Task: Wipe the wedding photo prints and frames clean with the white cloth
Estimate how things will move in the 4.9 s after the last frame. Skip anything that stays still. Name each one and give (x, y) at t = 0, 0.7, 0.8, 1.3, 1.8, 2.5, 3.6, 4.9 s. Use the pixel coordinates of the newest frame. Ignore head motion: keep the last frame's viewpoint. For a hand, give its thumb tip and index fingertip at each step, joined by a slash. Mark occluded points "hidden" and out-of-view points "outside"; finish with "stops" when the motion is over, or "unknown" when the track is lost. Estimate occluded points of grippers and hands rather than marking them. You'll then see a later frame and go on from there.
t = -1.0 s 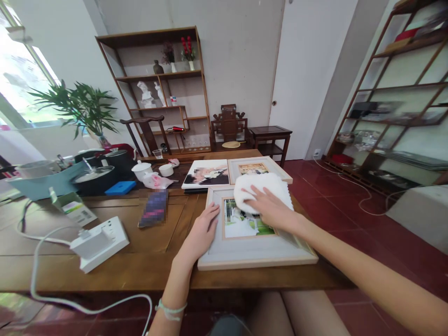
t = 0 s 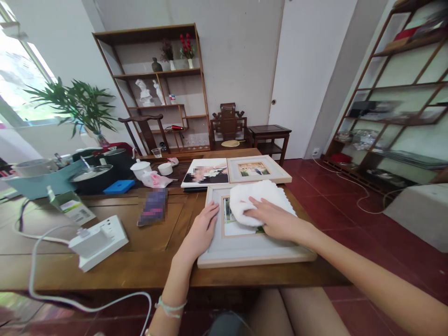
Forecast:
white fluffy cloth: (260, 204) (265, 223) (273, 218) (235, 179) (268, 190) (268, 191) (262, 191) (272, 225)
right hand: (271, 223)/(240, 214) (287, 245)/(258, 253) (302, 237)/(275, 243) (249, 193)/(230, 192) (279, 201)/(265, 207) (267, 208)/(251, 204) (258, 211)/(243, 203) (276, 257)/(252, 248)

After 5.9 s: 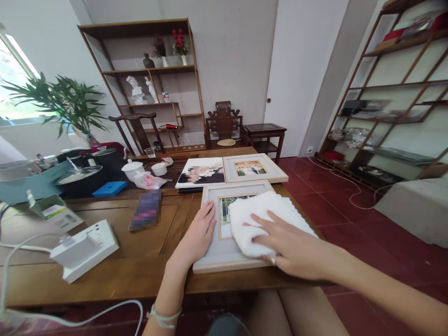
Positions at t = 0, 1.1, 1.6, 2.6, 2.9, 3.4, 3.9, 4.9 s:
white fluffy cloth: (267, 222) (269, 222) (262, 194) (256, 204) (251, 187) (252, 237) (242, 221) (266, 151)
right hand: (269, 254)/(249, 248) (265, 252)/(248, 247) (251, 210)/(241, 200) (252, 224)/(234, 211) (247, 206)/(229, 198) (262, 275)/(235, 269) (234, 248)/(215, 237) (264, 175)/(250, 165)

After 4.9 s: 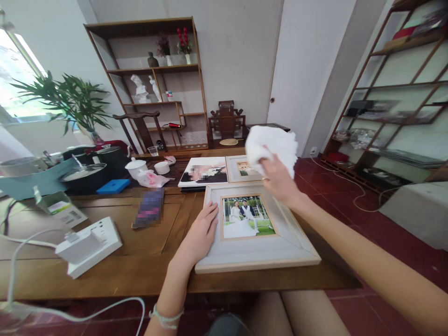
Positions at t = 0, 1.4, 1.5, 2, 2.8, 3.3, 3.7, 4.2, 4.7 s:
white fluffy cloth: (271, 151) (272, 221) (270, 206) (265, 198) (267, 193) (278, 229) (267, 230) (262, 202) (262, 236)
right hand: (269, 175)/(254, 165) (272, 250)/(245, 233) (268, 228)/(246, 215) (265, 218)/(245, 212) (263, 210)/(246, 199) (278, 248)/(255, 246) (267, 254)/(242, 242) (263, 222)/(240, 215) (273, 273)/(241, 261)

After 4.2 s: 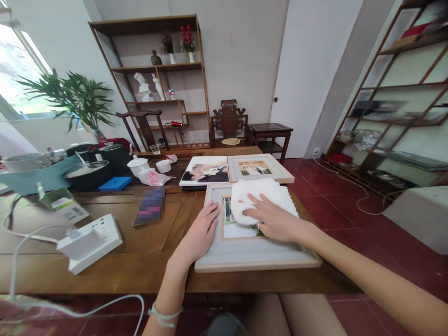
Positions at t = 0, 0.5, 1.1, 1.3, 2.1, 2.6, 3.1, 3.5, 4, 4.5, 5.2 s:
white fluffy cloth: (263, 203) (262, 238) (261, 195) (268, 225) (256, 190) (252, 240) (252, 196) (255, 224) (273, 213) (257, 231) (255, 159)
right hand: (264, 223)/(240, 215) (273, 275)/(240, 261) (258, 212)/(238, 204) (270, 244)/(247, 242) (258, 206)/(235, 200) (289, 268)/(252, 272) (256, 212)/(230, 203) (266, 251)/(235, 251) (281, 238)/(251, 224) (272, 259)/(242, 264) (270, 174)/(255, 173)

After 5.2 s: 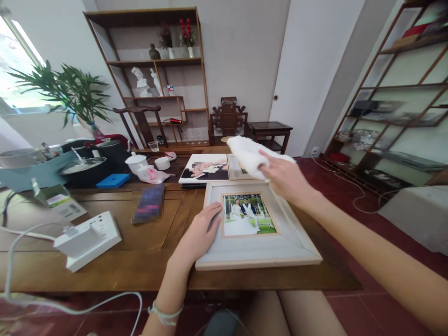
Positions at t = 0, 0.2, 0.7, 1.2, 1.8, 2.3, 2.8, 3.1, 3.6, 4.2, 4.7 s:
white fluffy cloth: (256, 157) (230, 188) (232, 189) (279, 196) (270, 199) (273, 203) (274, 222) (269, 187) (273, 248) (264, 184) (270, 252)
right hand: (272, 172)/(256, 171) (235, 199)/(222, 200) (240, 203)/(219, 202) (290, 213)/(268, 212) (273, 220)/(251, 203) (279, 223)/(254, 217) (291, 251)/(256, 236) (270, 206)/(249, 195) (306, 283)/(264, 281) (268, 202)/(248, 189) (301, 296)/(261, 285)

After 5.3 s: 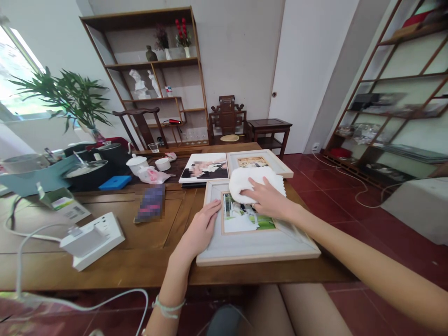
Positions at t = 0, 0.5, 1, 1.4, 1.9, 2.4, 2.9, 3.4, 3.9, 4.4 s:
white fluffy cloth: (256, 186) (270, 244) (256, 185) (263, 240) (255, 193) (247, 224) (282, 204) (231, 184) (271, 181) (282, 232)
left hand: (218, 213)/(225, 205) (219, 214)/(225, 205) (217, 214)/(223, 204) (217, 214)/(224, 204) (218, 213)/(225, 204) (219, 209)/(222, 197) (222, 213)/(226, 205) stops
right hand: (258, 202)/(239, 195) (292, 278)/(255, 275) (252, 199)/(233, 190) (281, 269)/(244, 270) (252, 212)/(231, 197) (245, 256)/(225, 251) (293, 217)/(268, 206) (232, 196)/(217, 196) (281, 195)/(262, 195) (297, 264)/(262, 254)

